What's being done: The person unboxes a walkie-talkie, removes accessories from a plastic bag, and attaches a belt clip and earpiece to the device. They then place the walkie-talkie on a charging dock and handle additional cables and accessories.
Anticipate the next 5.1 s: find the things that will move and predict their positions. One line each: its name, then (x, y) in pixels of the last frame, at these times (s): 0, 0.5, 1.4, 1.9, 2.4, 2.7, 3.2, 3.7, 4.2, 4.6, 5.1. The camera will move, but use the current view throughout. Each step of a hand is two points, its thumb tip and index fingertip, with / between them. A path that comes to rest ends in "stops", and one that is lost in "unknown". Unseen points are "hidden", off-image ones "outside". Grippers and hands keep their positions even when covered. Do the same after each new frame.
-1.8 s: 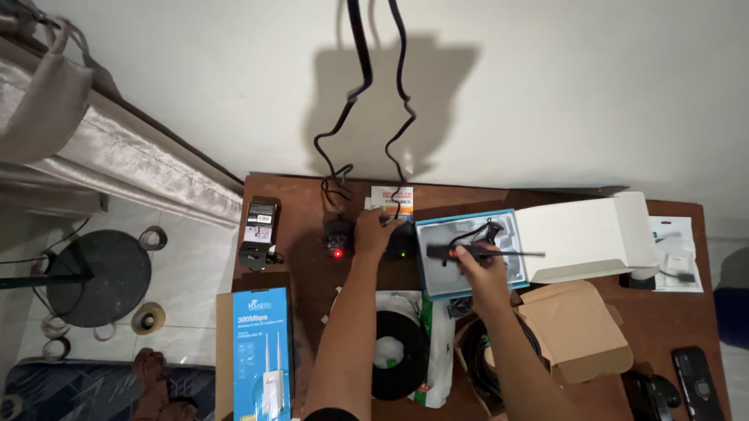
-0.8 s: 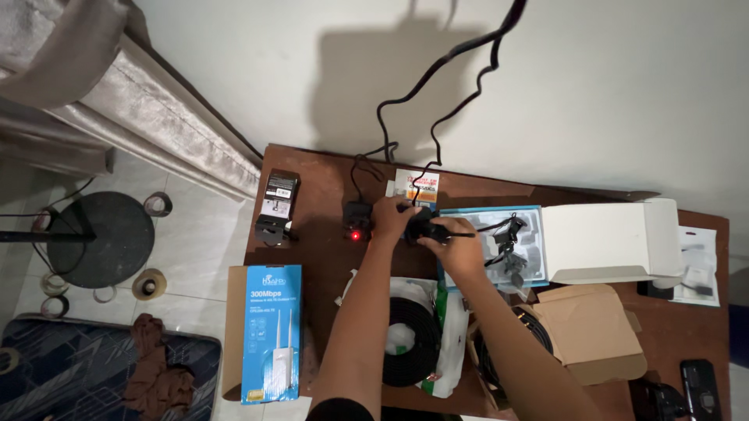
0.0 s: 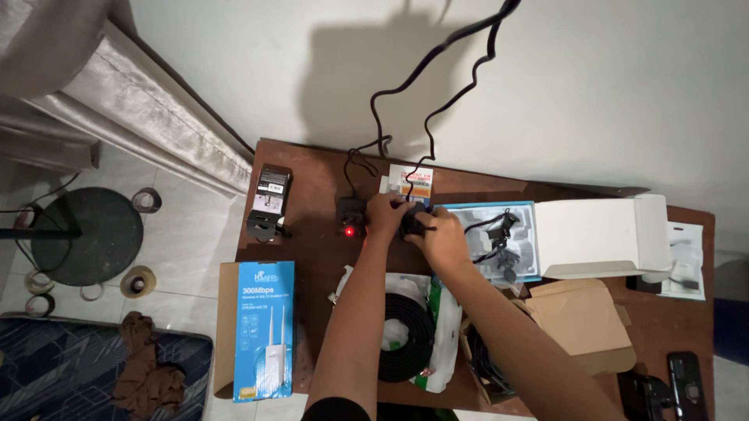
black wired earpiece: hidden hidden hidden (509, 270) (534, 263) (560, 306) (610, 273) (643, 263) (641, 279) (622, 285) (630, 266)
small clear plastic bag: hidden hidden hidden (510, 271) (538, 273) (563, 315) (614, 280) (653, 268) (660, 287) (640, 272) (635, 263)
left hand: (414, 206)/(404, 202) (414, 205)/(403, 203) (401, 208)/(402, 210) (393, 266)/(389, 256) (455, 307)/(452, 298) (551, 306)/(538, 274) (589, 273)/(581, 252) (614, 266)/(601, 244) (671, 312)/(653, 281) (647, 291)/(624, 280) (629, 244)/(608, 246)
right hand: (410, 241)/(419, 220) (407, 240)/(412, 216) (411, 237)/(418, 209) (492, 274)/(516, 258) (552, 271)/(545, 270) (586, 304)/(565, 295) (651, 297)/(628, 282) (697, 283)/(686, 284) (676, 276)/(667, 267) (658, 269)/(643, 250) (681, 270)/(682, 265)

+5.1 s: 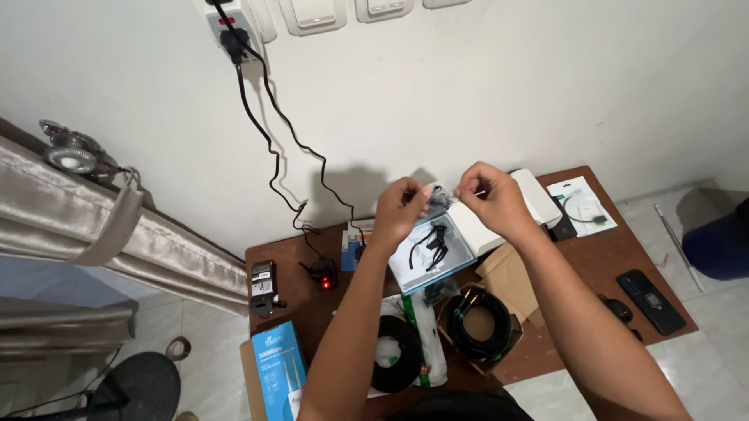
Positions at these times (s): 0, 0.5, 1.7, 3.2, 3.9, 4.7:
black wired earpiece: (438, 200) (446, 205) (450, 202) (487, 219) (474, 217) (477, 223)
small clear plastic bag: (439, 198) (452, 199) (456, 204) (451, 221) (440, 220) hidden
left hand: (430, 189)/(426, 196) (454, 204)/(444, 205) (430, 208)/(432, 217) (451, 218)/(448, 205) (455, 219)/(434, 190) (449, 233)/(444, 235)
right hand: (457, 189)/(458, 186) (452, 205)/(444, 188) (485, 203)/(484, 202) (509, 211)/(502, 208) (501, 212)/(494, 204) (507, 211)/(501, 206)

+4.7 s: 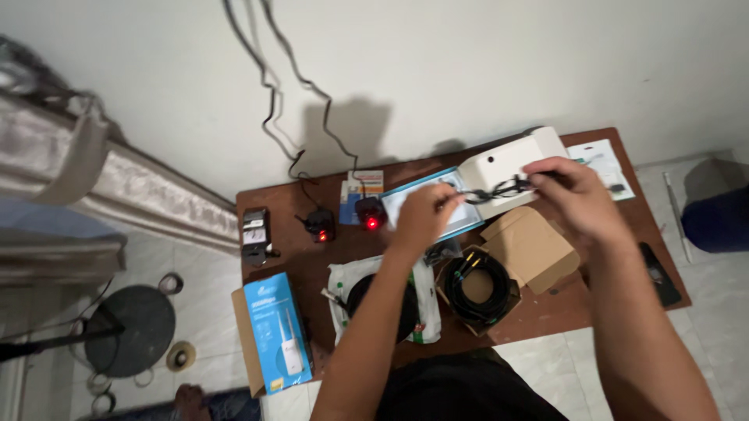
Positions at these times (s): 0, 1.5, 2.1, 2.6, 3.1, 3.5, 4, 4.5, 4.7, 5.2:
black wired earpiece: (496, 191) (478, 239) (467, 239) (454, 227) (461, 218) (463, 217) (452, 253) (494, 251) (499, 247) (508, 247)
left hand: (463, 199)/(457, 201) (450, 242)/(455, 236) (443, 236)/(446, 240) (421, 218)/(423, 222) (428, 205)/(428, 211) (433, 204)/(432, 211) (454, 233)/(453, 242) (396, 255)/(397, 265) (374, 256)/(375, 262) (368, 220)/(349, 208)
right hand: (534, 180)/(527, 174) (495, 222)/(491, 226) (491, 223)/(490, 228) (484, 223)/(475, 219) (493, 213)/(482, 210) (496, 211)/(485, 208) (459, 243)/(452, 240) (485, 237)/(482, 232) (501, 229)/(499, 224) (513, 228)/(513, 223)

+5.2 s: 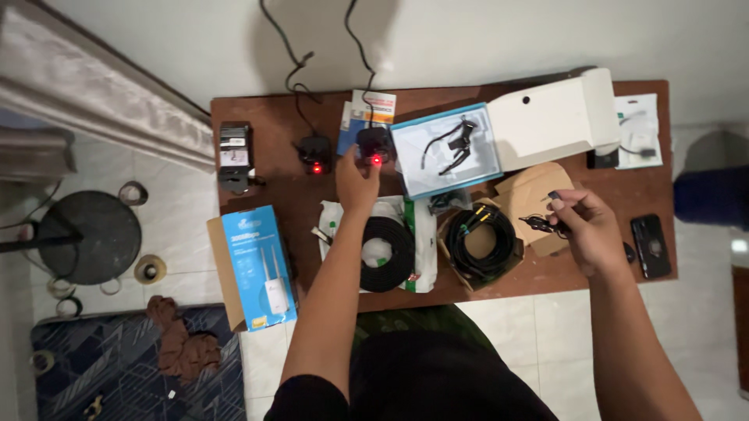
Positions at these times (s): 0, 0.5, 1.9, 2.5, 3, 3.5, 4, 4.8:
black walkie-talkie: (373, 141) (376, 139) (396, 144) (486, 226) (563, 255) (617, 257) (713, 291) (693, 270)
black wired earpiece: (544, 223) (547, 232) (426, 182) (539, 230) (613, 256) (660, 285) (690, 300) outside
left hand: (377, 162)/(355, 145) (389, 149)/(373, 133) (384, 129)/(381, 117) (466, 208)/(485, 201) (561, 231)/(584, 222) (634, 255)/(641, 215) (726, 321)/(713, 275) (746, 300)/(727, 184)
right hand: (557, 203)/(557, 196) (558, 213)/(556, 208) (409, 179)/(405, 156) (536, 199)/(525, 193) (602, 254)/(595, 230) (662, 268)/(662, 240) (700, 263)/(692, 253) (733, 340)/outside

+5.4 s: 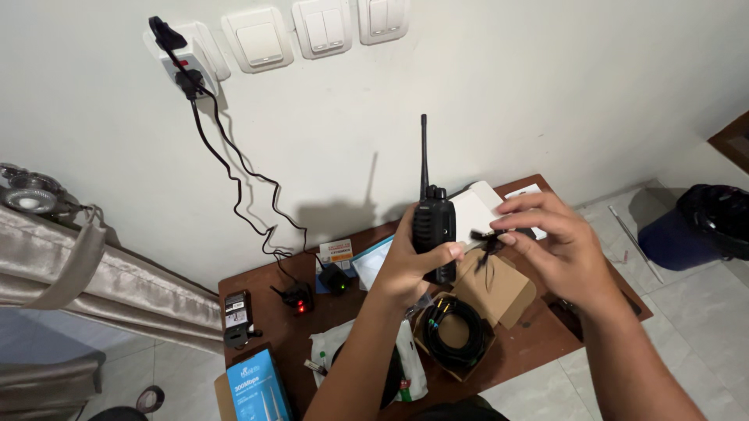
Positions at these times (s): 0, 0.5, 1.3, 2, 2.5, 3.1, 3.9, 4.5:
black walkie-talkie: (434, 237) (433, 237) (433, 233) (439, 243) (437, 245) (439, 243) (452, 261) (426, 218)
black wired earpiece: (487, 243) (467, 244) (460, 222) (453, 217) (449, 216) (459, 218) (473, 221) (459, 217)
left hand: (457, 247)/(443, 211) (455, 248)/(443, 214) (462, 256)/(433, 208) (464, 267)/(441, 216) (460, 273)/(434, 217) (455, 252)/(440, 213) (449, 273)/(450, 231) (393, 191)/(432, 185)
right hand: (504, 236)/(497, 222) (494, 233)/(487, 220) (467, 244)/(469, 232) (463, 260)/(467, 258) (460, 259)/(459, 257) (465, 255)/(462, 228) (478, 243)/(472, 235) (449, 186)/(438, 180)

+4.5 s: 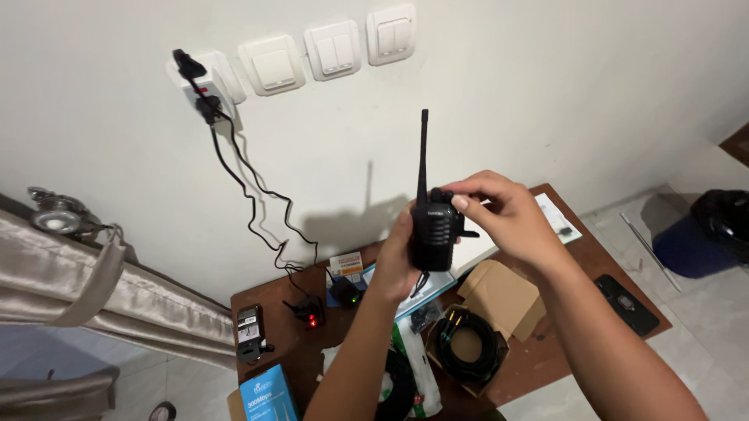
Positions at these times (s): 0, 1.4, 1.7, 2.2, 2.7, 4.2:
black walkie-talkie: (434, 233) (428, 229) (428, 229) (431, 231) (433, 235) (437, 248)
left hand: (402, 207)/(439, 200) (399, 206)/(426, 194) (398, 205)/(428, 194) (400, 210)/(429, 197) (402, 211)/(432, 197) (401, 225)/(428, 199)
right hand: (456, 201)/(446, 195) (442, 198)/(442, 194) (444, 193)/(439, 192) (445, 195)/(442, 194) (446, 193)/(439, 190) (478, 241)/(467, 230)

